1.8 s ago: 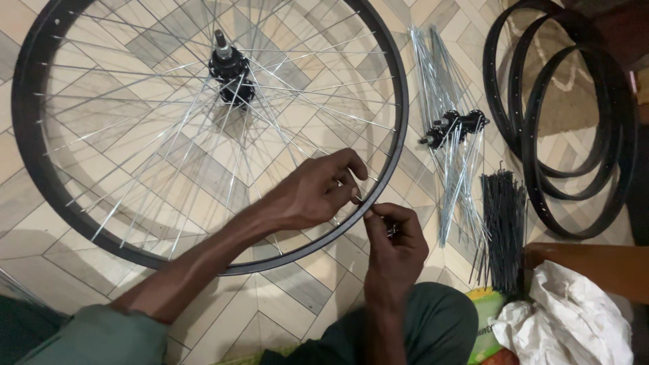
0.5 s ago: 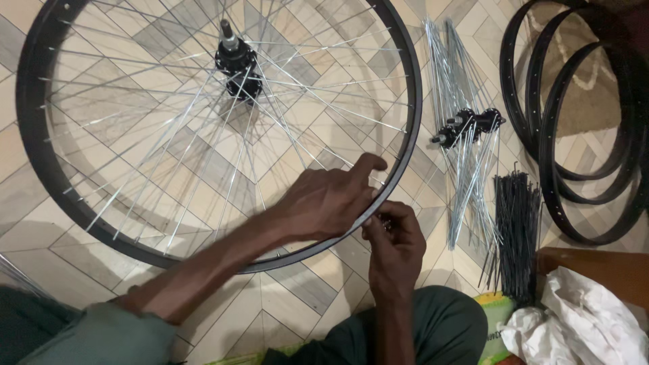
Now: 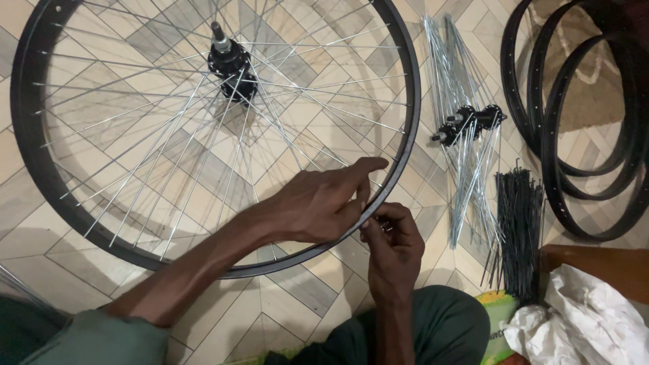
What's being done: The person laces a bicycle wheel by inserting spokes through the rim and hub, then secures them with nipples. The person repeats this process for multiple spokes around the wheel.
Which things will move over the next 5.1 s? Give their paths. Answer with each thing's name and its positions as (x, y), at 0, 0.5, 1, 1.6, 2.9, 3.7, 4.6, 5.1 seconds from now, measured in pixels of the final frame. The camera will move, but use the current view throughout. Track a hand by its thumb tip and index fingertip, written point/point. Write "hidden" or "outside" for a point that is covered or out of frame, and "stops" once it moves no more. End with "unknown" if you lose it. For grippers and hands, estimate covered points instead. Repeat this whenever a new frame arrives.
handful of small silver spoke nipples: (386, 228) (387, 229) (390, 225) hidden (376, 249) (370, 247) stops
left hand: (362, 203)/(381, 163) (362, 199)/(376, 167) (372, 215)/(377, 178) (353, 223)/(342, 203) (346, 217)/(337, 219) (351, 211)/(353, 197) (348, 211)/(373, 174) (346, 211)/(373, 173)
right hand: (366, 222)/(371, 213) (367, 221)/(370, 214) (374, 209)/(373, 209) (394, 213)/(391, 206) (351, 233)/(357, 233) (342, 231)/(352, 219) (346, 229)/(350, 225) (346, 228)/(350, 224)

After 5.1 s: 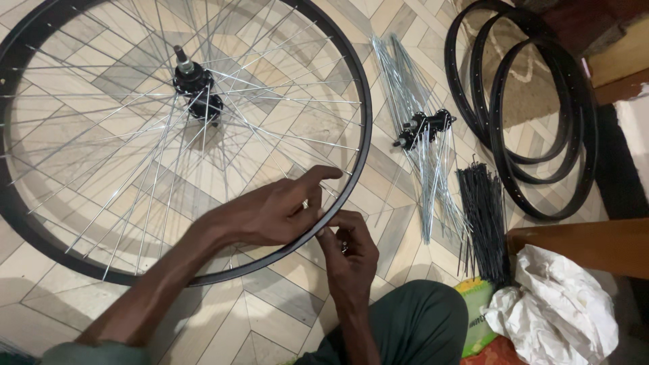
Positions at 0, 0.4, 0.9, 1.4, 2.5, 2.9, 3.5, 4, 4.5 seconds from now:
bicycle wheel with black rim and silver spokes: (186, 116) (185, 113) (183, 110) (198, 111) (197, 109) (196, 112) (199, 102) (191, 102) (189, 102)
left hand: (317, 212)/(338, 173) (317, 217)/(344, 168) (314, 168)/(324, 150) (179, 113)/(170, 90) (226, 138)/(193, 140) (209, 132)/(194, 138) (224, 148)/(204, 131) (265, 149)/(243, 155) (273, 177)/(275, 153)
right hand: (321, 229)/(324, 224) (319, 229)/(323, 223) (339, 217)/(340, 208) (360, 233)/(348, 221) (333, 221)/(322, 227) (326, 221)/(321, 228) (306, 227)/(306, 233) (315, 226)/(316, 230) (319, 223)/(316, 230)

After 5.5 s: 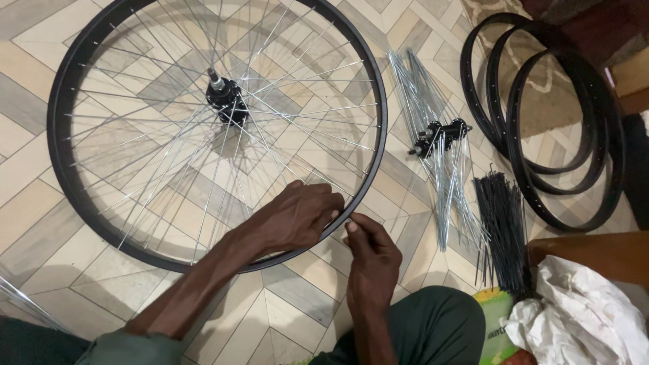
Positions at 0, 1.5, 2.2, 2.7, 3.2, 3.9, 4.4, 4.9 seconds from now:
handful of small silver spoke nipples: hidden (361, 241) (362, 236) hidden hidden (361, 229) (369, 226) (372, 221)
left hand: (333, 214)/(336, 213) (332, 207)/(328, 194) (336, 206)/(338, 196) (336, 201)/(348, 179) (342, 194)/(358, 171) (336, 202)/(348, 170) (341, 197)/(354, 166) (334, 199)/(348, 179)
right hand: (352, 224)/(352, 215) (342, 231)/(345, 230) (338, 224)/(344, 218) (319, 246)/(316, 233) (243, 273)/(244, 266) (344, 220)/(350, 212) (350, 211)/(351, 207) (351, 212)/(355, 206)

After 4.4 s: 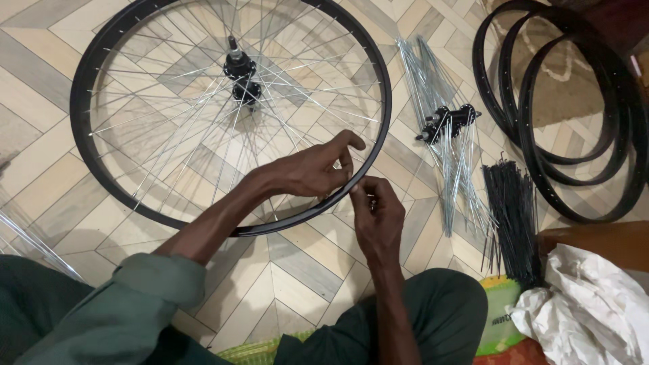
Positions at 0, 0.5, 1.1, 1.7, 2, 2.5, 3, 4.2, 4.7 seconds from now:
bicycle wheel with black rim and silver spokes: (233, 99) (231, 98) (231, 96) (230, 98) (225, 110) (232, 109) (230, 115) (225, 110) (224, 107)
left hand: (344, 174)/(357, 146) (337, 177)/(352, 158) (344, 172)/(358, 147) (336, 167)/(350, 154) (345, 174)/(352, 158) (350, 186)/(355, 158) (318, 230)/(318, 195) (340, 175)/(350, 166) (342, 177)/(349, 168)
right hand: (354, 189)/(355, 186) (354, 190)/(359, 184) (351, 190)/(356, 180) (350, 187)/(357, 181) (356, 187)/(358, 185) (353, 188)/(355, 182) (377, 181)/(371, 180) (361, 201)/(364, 193) (355, 200)/(358, 196)

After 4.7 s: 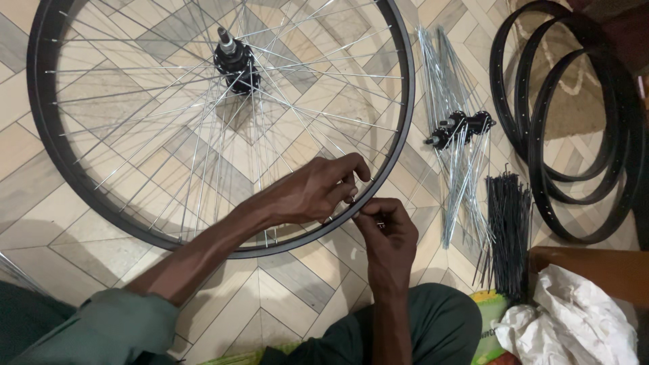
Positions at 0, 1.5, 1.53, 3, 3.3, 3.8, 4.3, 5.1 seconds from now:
left hand: (352, 188)/(359, 178) (357, 191)/(374, 162) (357, 192)/(377, 161) (357, 190)/(376, 157) (357, 197)/(379, 153) (261, 131)/(268, 98) (224, 155)/(209, 148) (308, 167)/(286, 177)
right hand: (359, 214)/(364, 210) (362, 215)/(366, 208) (361, 215)/(366, 208) (360, 212)/(363, 206) (361, 212)/(365, 207) (384, 215)/(378, 199) (375, 221)/(369, 217) (346, 222)/(342, 222)

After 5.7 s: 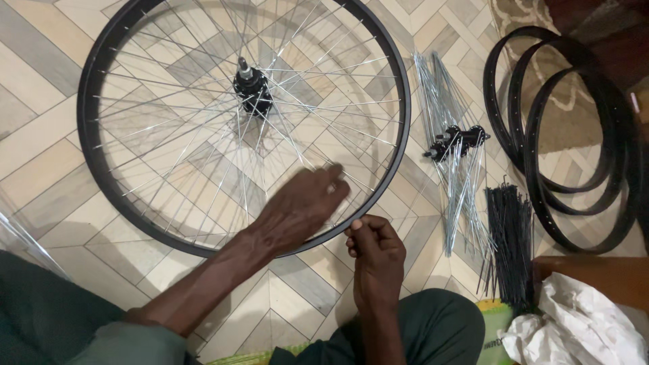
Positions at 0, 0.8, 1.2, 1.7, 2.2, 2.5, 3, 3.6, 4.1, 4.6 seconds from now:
left hand: (334, 200)/(340, 189) (350, 200)/(357, 202) (353, 199)/(358, 190) (349, 197)/(356, 188) (359, 207)/(365, 179) (363, 208)/(374, 177) (364, 207)/(376, 178) (362, 209)/(383, 177) (362, 205)/(374, 179) (368, 243)/(379, 191)
right hand: (359, 221)/(357, 221) (384, 218)/(382, 209) (370, 222)/(374, 218) (370, 219)/(379, 213) (364, 220)/(367, 215) (364, 226)/(371, 215) (365, 226)/(372, 216) (366, 225)/(370, 216) (366, 226)/(370, 218) (372, 217)/(377, 208)

